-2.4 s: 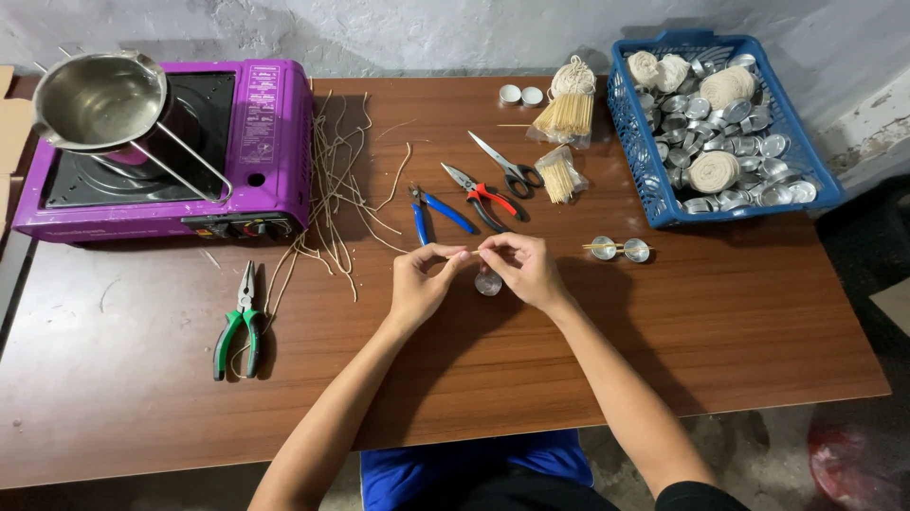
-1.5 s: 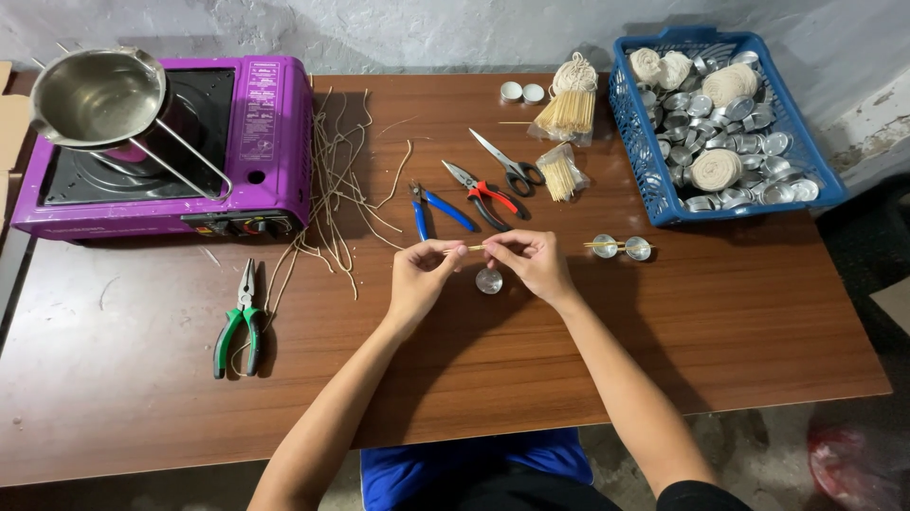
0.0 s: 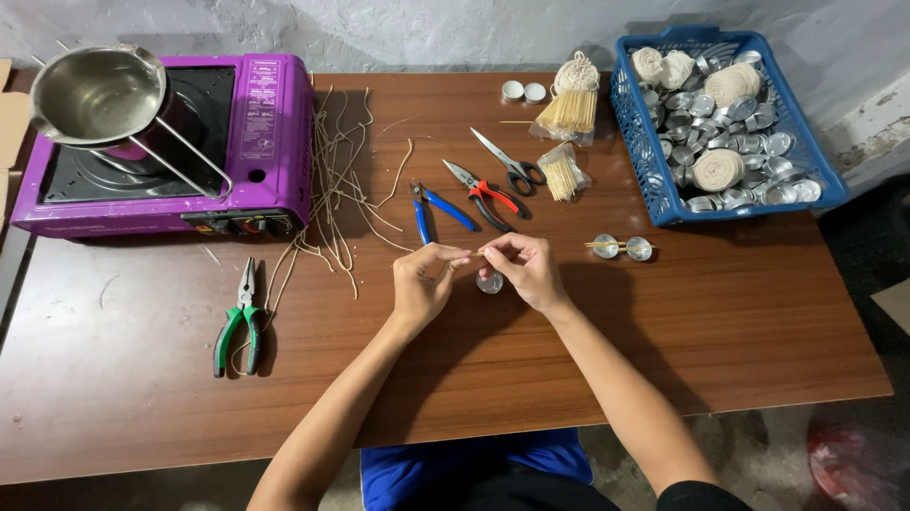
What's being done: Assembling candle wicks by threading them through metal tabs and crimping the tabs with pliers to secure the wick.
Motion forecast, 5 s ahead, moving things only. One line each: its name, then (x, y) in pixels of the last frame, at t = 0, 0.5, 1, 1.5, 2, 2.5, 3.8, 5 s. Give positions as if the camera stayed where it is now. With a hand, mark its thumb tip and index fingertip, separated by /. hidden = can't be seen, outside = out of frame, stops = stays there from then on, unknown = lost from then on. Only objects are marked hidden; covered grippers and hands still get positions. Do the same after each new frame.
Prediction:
black-handled scissors: (509, 163) (509, 163) (509, 163) (509, 163) (509, 163) (509, 163) (464, 239) (423, 266)
long waxed wick string: (374, 229) (374, 229) (374, 229) (374, 229) (374, 229) (373, 233) (362, 212) (365, 215)
left hand: (471, 255)/(471, 257) (471, 251)/(469, 244) (473, 253)/(470, 244) (473, 252)/(468, 243) (461, 252)/(452, 230) (391, 250)/(387, 239) (401, 226)/(380, 219) (407, 240)/(386, 228)
right hand: (484, 250)/(480, 251) (480, 258)/(479, 238) (482, 254)/(482, 248) (480, 256)/(481, 246) (487, 250)/(487, 242) (499, 243)/(502, 231) (469, 246)/(453, 257) (413, 284)/(420, 287)

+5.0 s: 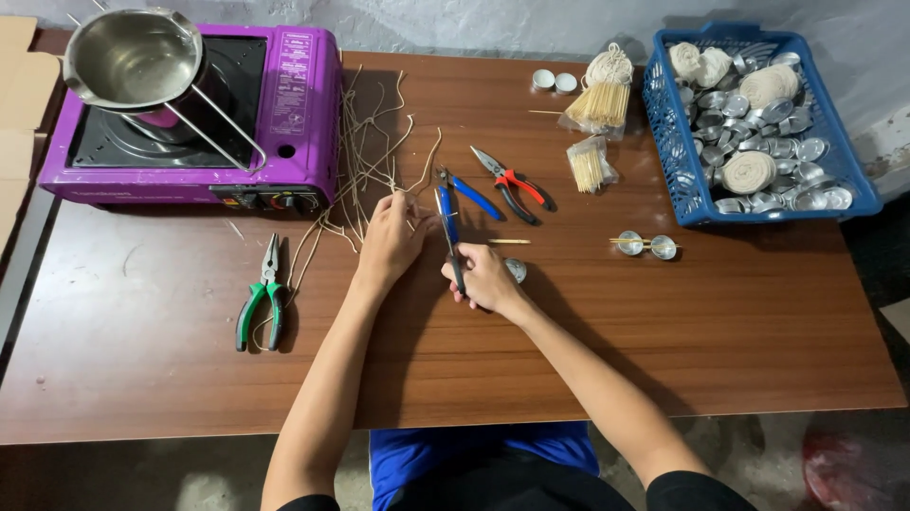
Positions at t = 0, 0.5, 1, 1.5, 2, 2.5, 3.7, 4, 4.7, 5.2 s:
pair of thin wooden sticks: (509, 241) (509, 241) (509, 241) (509, 241) (512, 240) (516, 243) (515, 225) (511, 227) (498, 223) (498, 226)
black-handled scissors: (454, 253) (454, 250) (522, 183) (549, 160) stops
left hand: (435, 225)/(415, 213) (438, 220)/(417, 212) (424, 217)/(415, 216) (428, 218)/(419, 216) (453, 220)/(449, 212) (472, 200)/(468, 194) (494, 217)/(496, 213) (495, 222)/(488, 208) (500, 228)/(475, 201) (509, 237)/(502, 224)
right hand: (441, 270)/(446, 273) (444, 274)/(446, 278) (528, 223)/(522, 203) (555, 184)/(559, 172) (518, 243)/(517, 235) (521, 250)/(522, 244) (517, 236)/(516, 229) (513, 237)/(510, 229) (509, 229)/(500, 225) (505, 233)/(502, 223)

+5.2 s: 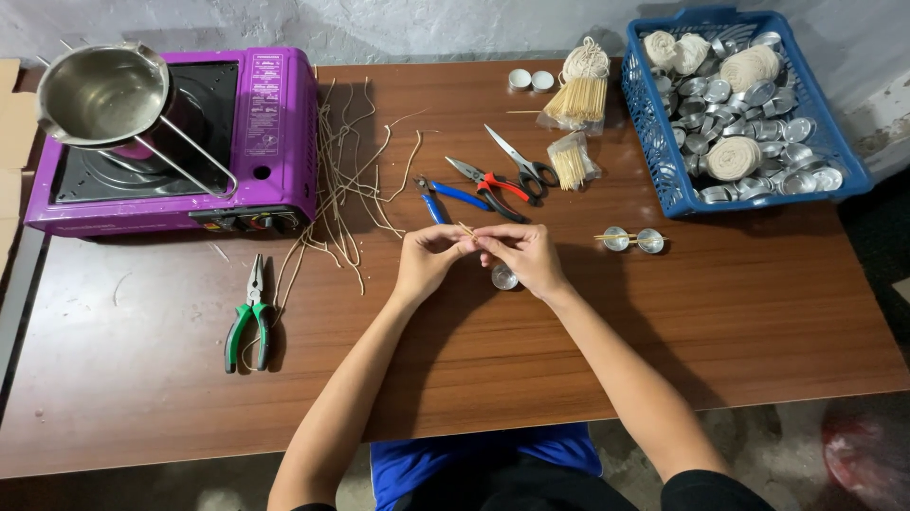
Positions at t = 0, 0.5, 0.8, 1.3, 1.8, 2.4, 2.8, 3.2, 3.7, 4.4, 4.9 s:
left hand: (485, 242)/(478, 229) (480, 244)/(472, 234) (475, 246)/(469, 238) (470, 247)/(470, 241) (473, 246)/(472, 245) (474, 241)/(473, 238) (475, 240)/(474, 235) (473, 241)/(473, 239) (472, 244)/(471, 231) (463, 235)/(460, 230) (466, 231)/(463, 231)
right hand: (480, 238)/(476, 229) (476, 243)/(473, 236) (476, 244)/(471, 237) (472, 254)/(468, 243) (475, 251)/(474, 239) (477, 249)/(475, 237) (479, 246)/(477, 233) (479, 250)/(476, 237) (476, 252)/(472, 239) (473, 256)/(472, 233) (483, 238)/(480, 236)

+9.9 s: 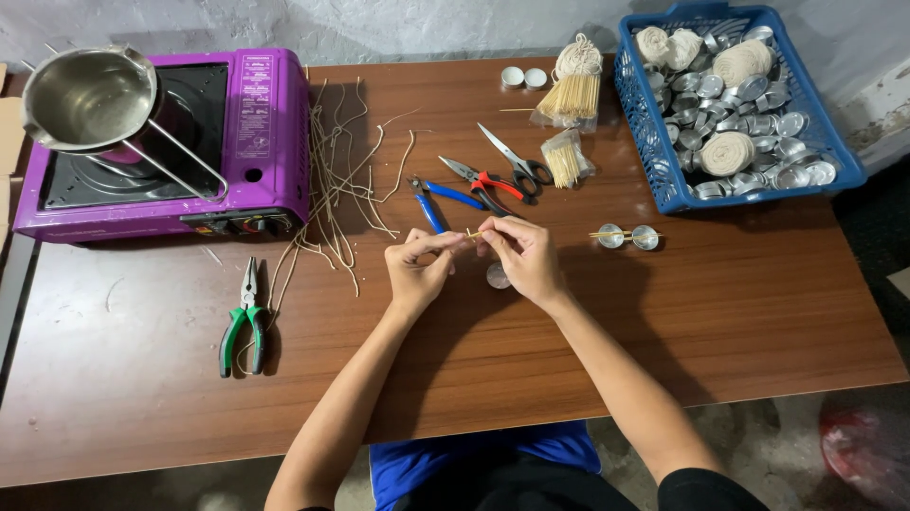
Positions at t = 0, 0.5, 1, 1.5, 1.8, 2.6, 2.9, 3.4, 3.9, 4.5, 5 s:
pair of thin wooden sticks: (472, 236) (472, 237) (472, 238) (468, 237) (473, 237) (473, 242) (473, 242) (474, 238) (476, 236) (507, 263) (507, 270)
short wick piece: (468, 234) (468, 234) (466, 235) (470, 235) (471, 235) (469, 242) (469, 242) (467, 238) (473, 236) (502, 266) (503, 273)
left hand: (463, 242)/(462, 238) (463, 243)/(463, 238) (444, 244)/(459, 242) (466, 243)/(463, 230) (468, 242)/(463, 228) (467, 249)/(461, 237) (467, 249)/(461, 237) (467, 247)/(458, 235) (470, 247)/(462, 231) (487, 276)/(488, 268) (487, 279)/(487, 267)
right hand: (480, 232)/(472, 238) (483, 231)/(476, 233) (481, 233)/(478, 232) (482, 234)/(477, 235) (486, 232)/(482, 230) (485, 235)/(480, 235) (484, 237)/(479, 238) (482, 233)/(477, 228) (488, 230)/(484, 230) (524, 259)/(522, 256) (523, 267)/(521, 267)

